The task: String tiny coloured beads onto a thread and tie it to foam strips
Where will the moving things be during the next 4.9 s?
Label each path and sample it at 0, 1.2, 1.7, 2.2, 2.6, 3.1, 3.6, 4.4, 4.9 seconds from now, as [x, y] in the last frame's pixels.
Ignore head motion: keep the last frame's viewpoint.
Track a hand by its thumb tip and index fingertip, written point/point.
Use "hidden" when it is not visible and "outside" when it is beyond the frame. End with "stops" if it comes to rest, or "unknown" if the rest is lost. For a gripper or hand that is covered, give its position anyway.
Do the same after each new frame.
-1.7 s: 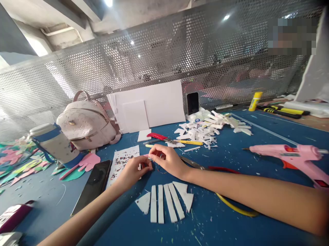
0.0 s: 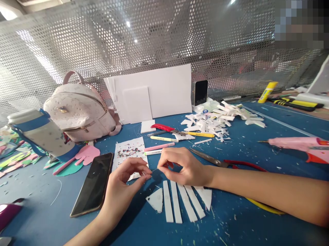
thin clear thread: [156, 169] [156, 171] [154, 177] [157, 164] [158, 158] [158, 158] [158, 165] [158, 168] [158, 168]
tiny coloured bead: hidden hidden hidden hidden hidden [146, 163] [149, 172] stops
left hand: [149, 173]/[146, 167] [147, 173]/[145, 164] [150, 174]/[150, 165] [140, 163]/[142, 159] [140, 163]/[143, 165] [145, 162]/[143, 165] [148, 170]/[145, 164] stops
right hand: [162, 168]/[165, 173] [162, 171]/[163, 174] [157, 178]/[155, 176] [160, 164]/[160, 165] [161, 159]/[162, 159] [162, 159]/[163, 160] [162, 166]/[163, 166] [164, 169]/[164, 170] [164, 169]/[164, 169]

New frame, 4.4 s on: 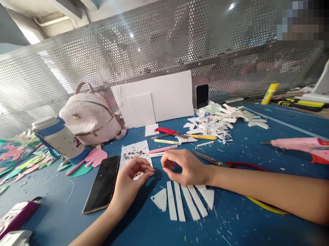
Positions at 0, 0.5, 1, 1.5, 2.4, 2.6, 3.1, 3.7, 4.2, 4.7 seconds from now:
thin clear thread: [161, 169] [161, 169] [162, 169] [161, 172] [160, 172] [160, 172] [159, 178] [161, 165] stops
tiny coloured bead: [154, 172] [154, 172] [154, 172] [157, 173] [157, 172] [157, 173] [159, 178] hidden hidden hidden
left hand: [152, 171]/[149, 166] [152, 171]/[149, 166] [151, 171]/[149, 166] [153, 173]/[154, 170] [153, 172]/[156, 175] [154, 172]/[155, 174] [157, 177]/[155, 168] [144, 163]/[145, 159] [144, 164]/[146, 166] [149, 167]/[150, 169]
right hand: [167, 170]/[167, 170] [167, 170]/[167, 170] [166, 169]/[167, 170] [168, 173]/[166, 173] [165, 173]/[164, 173] [165, 173]/[164, 173] [163, 176]/[161, 177] [164, 166]/[164, 166] stops

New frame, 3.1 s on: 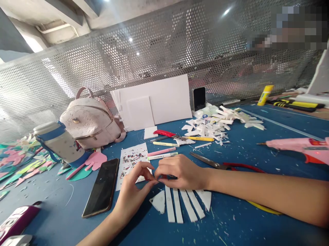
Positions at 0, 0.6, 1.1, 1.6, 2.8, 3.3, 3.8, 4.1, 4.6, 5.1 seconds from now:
thin clear thread: [157, 180] [159, 167] [158, 165] [159, 166] [158, 171] [158, 175] [158, 176] [157, 181] [159, 175] [158, 174]
tiny coloured bead: hidden hidden hidden [151, 168] [152, 175] [156, 176] [156, 178] [157, 182] hidden hidden
left hand: [155, 179]/[153, 170] [142, 166]/[144, 162] [143, 167]/[145, 169] [148, 169]/[148, 171] [150, 174]/[149, 171] [151, 177]/[153, 176] [153, 177]/[154, 172] [155, 180]/[151, 168] [155, 181]/[154, 169] [150, 176]/[150, 165]
right hand: [161, 178]/[159, 180] [162, 168]/[162, 168] [162, 166]/[162, 168] [162, 167]/[163, 168] [163, 172]/[164, 173] [163, 176]/[163, 177] [162, 177]/[159, 178] [161, 179]/[159, 182] [164, 175]/[161, 176] [162, 173]/[158, 175]

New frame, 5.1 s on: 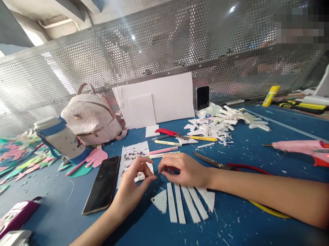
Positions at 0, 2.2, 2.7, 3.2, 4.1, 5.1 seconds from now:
thin clear thread: [160, 173] [160, 167] [161, 167] [161, 166] stops
right hand: [165, 173]/[161, 175] [165, 168]/[165, 171] [165, 168]/[165, 171] [165, 167]/[166, 170] [168, 167]/[171, 169] [168, 167]/[171, 169]

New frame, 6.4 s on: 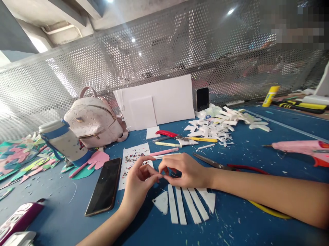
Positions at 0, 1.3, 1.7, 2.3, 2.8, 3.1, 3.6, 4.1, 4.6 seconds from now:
thin clear thread: [162, 176] [161, 168] stops
left hand: [162, 173]/[155, 161] [123, 157]/[124, 159] [125, 159]/[126, 160] [125, 158]/[126, 160] [124, 157]/[124, 158] [125, 157]/[127, 157] [129, 158]/[131, 160] stops
right hand: [167, 176]/[163, 176] [164, 166]/[165, 170] stops

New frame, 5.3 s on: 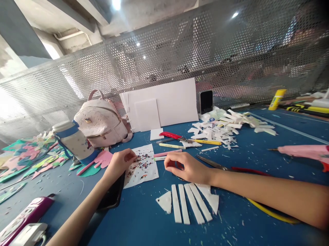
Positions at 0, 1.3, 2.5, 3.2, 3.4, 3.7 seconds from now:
tiny coloured bead: [137, 157] [163, 177] stops
left hand: [136, 158]/[136, 159] [160, 177]/[157, 165] stops

